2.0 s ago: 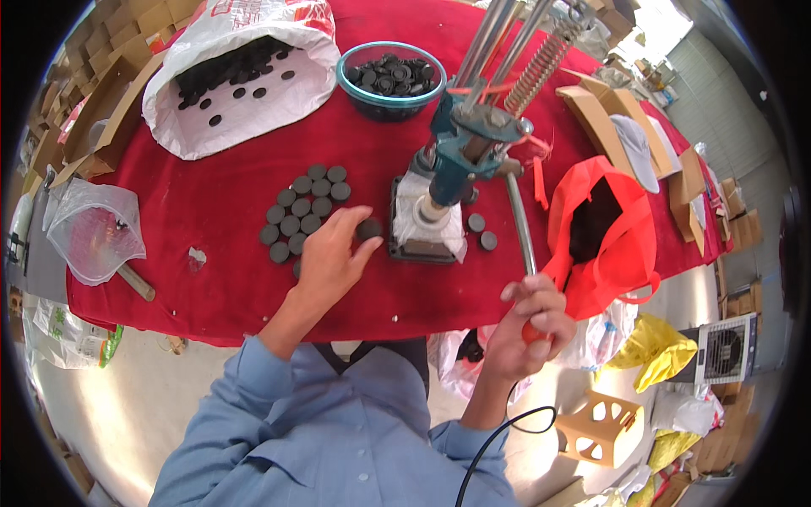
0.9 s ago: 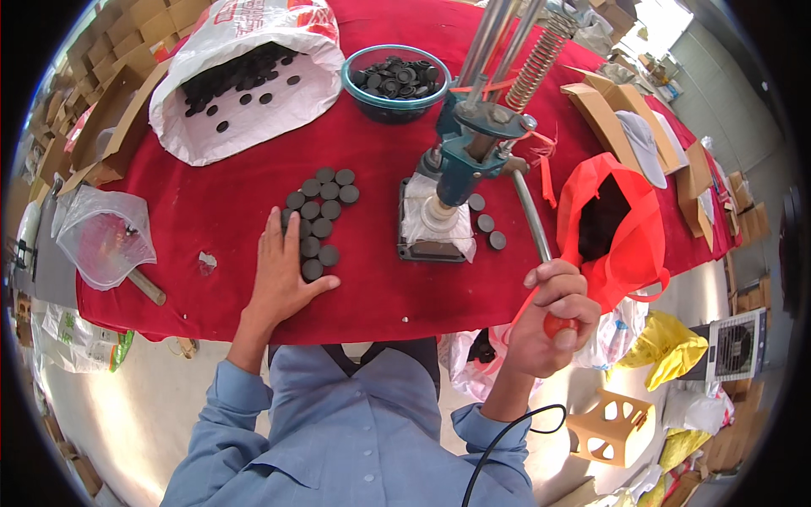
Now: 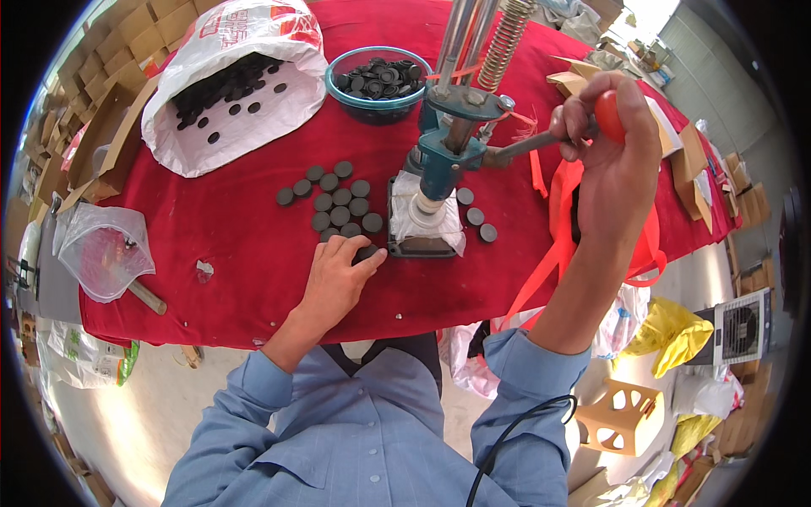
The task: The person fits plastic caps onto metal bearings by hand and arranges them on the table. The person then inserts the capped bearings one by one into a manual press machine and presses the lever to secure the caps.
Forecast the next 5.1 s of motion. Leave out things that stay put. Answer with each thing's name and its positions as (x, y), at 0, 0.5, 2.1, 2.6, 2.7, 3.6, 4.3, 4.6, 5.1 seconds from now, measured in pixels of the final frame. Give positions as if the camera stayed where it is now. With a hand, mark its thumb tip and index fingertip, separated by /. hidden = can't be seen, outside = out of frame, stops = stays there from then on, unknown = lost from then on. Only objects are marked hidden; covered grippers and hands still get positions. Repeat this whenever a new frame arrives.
metal press lever with red knob: (558, 136) (554, 136) (553, 176) (558, 183) (557, 184) (520, 242) (557, 158) (555, 158) (545, 197)
black capped bearing: (373, 222) hidden (411, 213) (411, 219) (410, 219) hidden hidden hidden hidden
black capped bearing: (367, 253) (411, 209) hidden hidden hidden hidden hidden hidden hidden
black capped bearing: (347, 255) (343, 257) (343, 257) (343, 257) (343, 257) (361, 256) (388, 218) (400, 223) (405, 221)
left hand: (369, 271)/(381, 254) (425, 220)/(407, 175) (425, 222)/(415, 184) (428, 222)/(411, 175) (428, 222)/(411, 175) (370, 267)/(358, 243) (416, 221)/(391, 189) (423, 224)/(403, 193) (430, 225)/(413, 179)
right hand: (629, 89)/(583, 93) (625, 87)/(576, 94) (634, 181)/(583, 161) (633, 203)/(585, 177) (631, 207)/(584, 181) (544, 337)/(525, 298) (644, 141)/(585, 138) (646, 143)/(587, 139) (626, 252)/(579, 219)

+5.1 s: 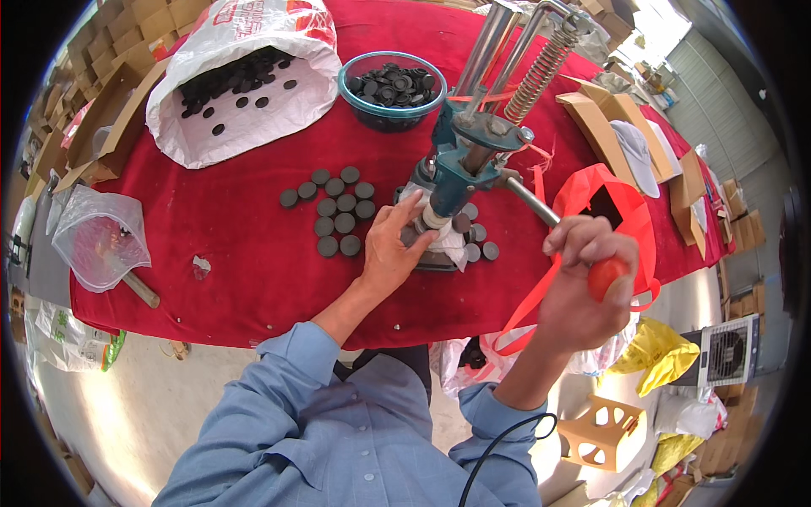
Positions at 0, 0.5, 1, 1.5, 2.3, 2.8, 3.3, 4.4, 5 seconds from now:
metal press lever with red knob: (558, 226) (525, 258) (565, 211) (566, 199) (564, 205) (558, 222) (542, 252) (526, 261) (566, 184)
black capped bearing: (365, 209) (379, 214) (394, 220) (420, 223) hidden hidden hidden hidden hidden
black capped bearing: (324, 227) (324, 227) (324, 227) (324, 227) (324, 227) (324, 227) (324, 227) (317, 229) (416, 231)
black capped bearing: (350, 245) (350, 245) (350, 245) (350, 245) (402, 232) (421, 224) hidden hidden hidden
left hand: (433, 237)/(420, 190) (375, 225)/(374, 201) (401, 233)/(391, 202) (436, 234)/(421, 189) (416, 246)/(397, 197) (441, 233)/(418, 183) (331, 264)/(328, 245) (325, 230)/(321, 210) (425, 237)/(418, 196)
right hand: (629, 285)/(586, 249) (547, 361)/(526, 317) (648, 246)/(593, 220) (649, 222)/(595, 206) (650, 235)/(592, 213) (631, 277)/(578, 247) (582, 339)/(547, 295) (548, 356)/(523, 313) (655, 182)/(597, 178)

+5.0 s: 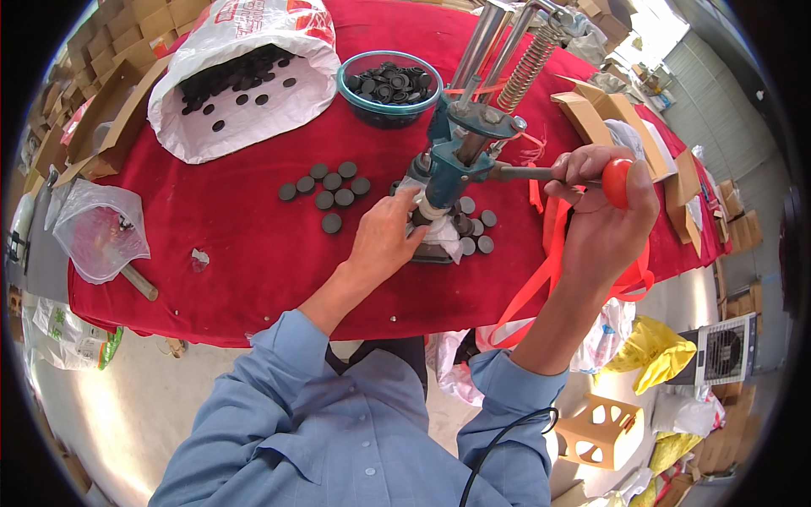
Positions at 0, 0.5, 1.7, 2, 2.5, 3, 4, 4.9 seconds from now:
metal press lever with red knob: (558, 174) (529, 243) (554, 180) (523, 246) (523, 246) (555, 181) (557, 172) (542, 232)
black capped bearing: (360, 186) (360, 186) (360, 186) (360, 186) (360, 186) (360, 186) (360, 186) (377, 207)
black capped bearing: (343, 198) (343, 198) (343, 198) (343, 198) (346, 206) (417, 217) hidden hidden
black capped bearing: (324, 200) (324, 200) (324, 200) (324, 200) (324, 200) (324, 200) (416, 216) hidden
black capped bearing: (332, 223) (332, 223) (412, 217) hidden hidden hidden hidden hidden
left hand: (422, 231)/(415, 191) (396, 225)/(391, 199) (429, 224)/(418, 188) (346, 207)/(345, 190) (356, 218)/(349, 193) (433, 226)/(426, 186) (425, 228)/(420, 191) (378, 218)/(378, 197)
right hand: (643, 171)/(587, 169) (557, 332)/(529, 293) (639, 187)/(586, 184) (557, 337)/(525, 299) (558, 332)/(527, 294) (636, 187)/(583, 188) (643, 158)/(588, 164) (587, 308)/(546, 272)

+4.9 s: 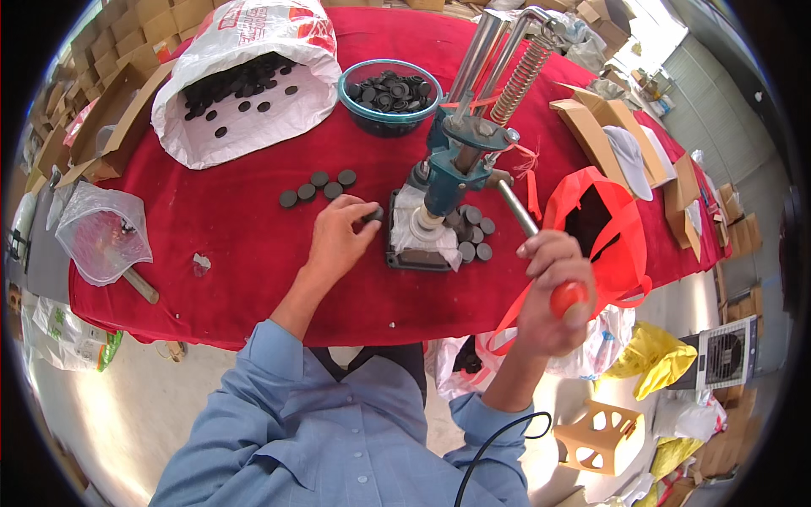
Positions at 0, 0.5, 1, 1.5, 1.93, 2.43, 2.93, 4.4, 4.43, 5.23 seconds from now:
metal press lever with red knob: (536, 237) (549, 181) (520, 243) (525, 244) (555, 181) (514, 255) (553, 198) (553, 180) (553, 181) (541, 227)
black capped bearing: (305, 191) (305, 191) (305, 191) (305, 191) (305, 191) (305, 191) (305, 191) (305, 191) (305, 191) (350, 223)
black capped bearing: (319, 179) (319, 179) (319, 179) (319, 179) (319, 179) (319, 179) (319, 179) (415, 224) (415, 223) hidden
black capped bearing: (332, 190) (332, 190) (332, 190) (332, 190) (332, 190) (365, 206) (399, 222) hidden hidden hidden
black capped bearing: (347, 177) (347, 177) (366, 197) (388, 218) (415, 221) hidden hidden hidden hidden hidden
black capped bearing: (374, 214) (414, 223) hidden hidden hidden hidden hidden hidden hidden hidden
left hand: (375, 225)/(375, 204) (426, 234)/(419, 195) (350, 194)/(349, 173) (390, 226)/(382, 190) (422, 236)/(417, 193) (340, 205)/(337, 181) (402, 234)/(396, 201) (425, 233)/(419, 190) (427, 232)/(420, 189) (356, 232)/(349, 201)
right hand: (582, 313)/(541, 277) (633, 179)/(575, 183) (556, 337)/(519, 299) (563, 326)/(526, 294) (635, 173)/(577, 185) (533, 344)/(502, 312) (626, 216)/(570, 209) (632, 175)/(574, 183) (631, 178)/(574, 185) (595, 293)/(548, 262)

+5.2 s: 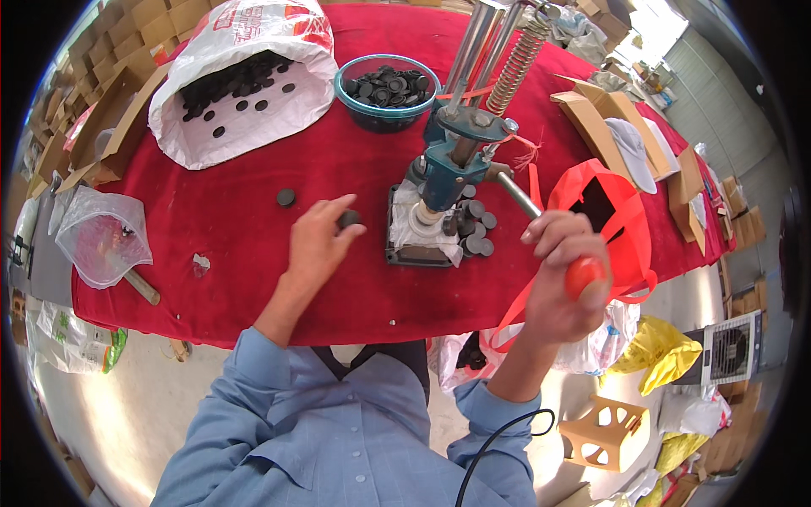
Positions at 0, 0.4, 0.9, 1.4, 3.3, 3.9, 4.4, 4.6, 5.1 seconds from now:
metal press lever with red knob: (541, 221) (555, 170) (516, 248) (530, 232) (547, 118) stops
black capped bearing: (286, 198) (286, 198) (288, 199) (359, 215) (392, 281) (397, 276) (371, 241) (376, 225) (410, 280)
black capped bearing: (347, 221) (420, 217) hidden hidden hidden hidden hidden hidden hidden
left hand: (356, 230)/(348, 198) (434, 229)/(419, 183) (289, 209)/(285, 187) (367, 226)/(356, 191) (386, 301)/(365, 228) (394, 305)/(395, 252) (380, 253)/(383, 225) (392, 237)/(387, 209) (424, 291)/(413, 247)
right hand: (598, 289)/(549, 257) (635, 152)/(575, 165) (546, 344)/(511, 307) (572, 316)/(536, 280) (416, 294)/(418, 255) (397, 303)/(407, 265) (455, 243)/(470, 215) (427, 219)/(445, 183) (438, 210)/(443, 199)

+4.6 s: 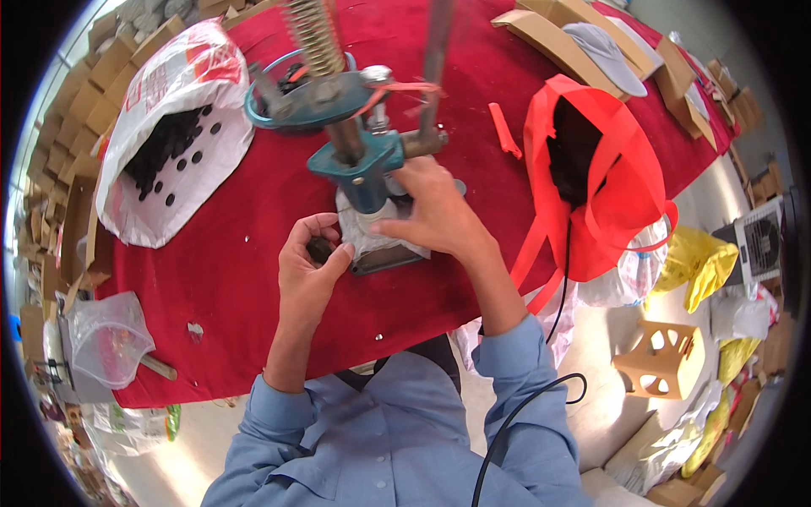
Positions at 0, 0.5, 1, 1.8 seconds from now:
black capped bearing: (321, 248) (374, 293) hidden hidden
left hand: (349, 249)/(336, 220) (407, 291)/(377, 251) (452, 298)/(417, 248) (491, 293)/(448, 233)
right hand: (383, 215)/(389, 167) (396, 197)/(398, 182) (380, 186)/(382, 160) (463, 229)/(451, 214)

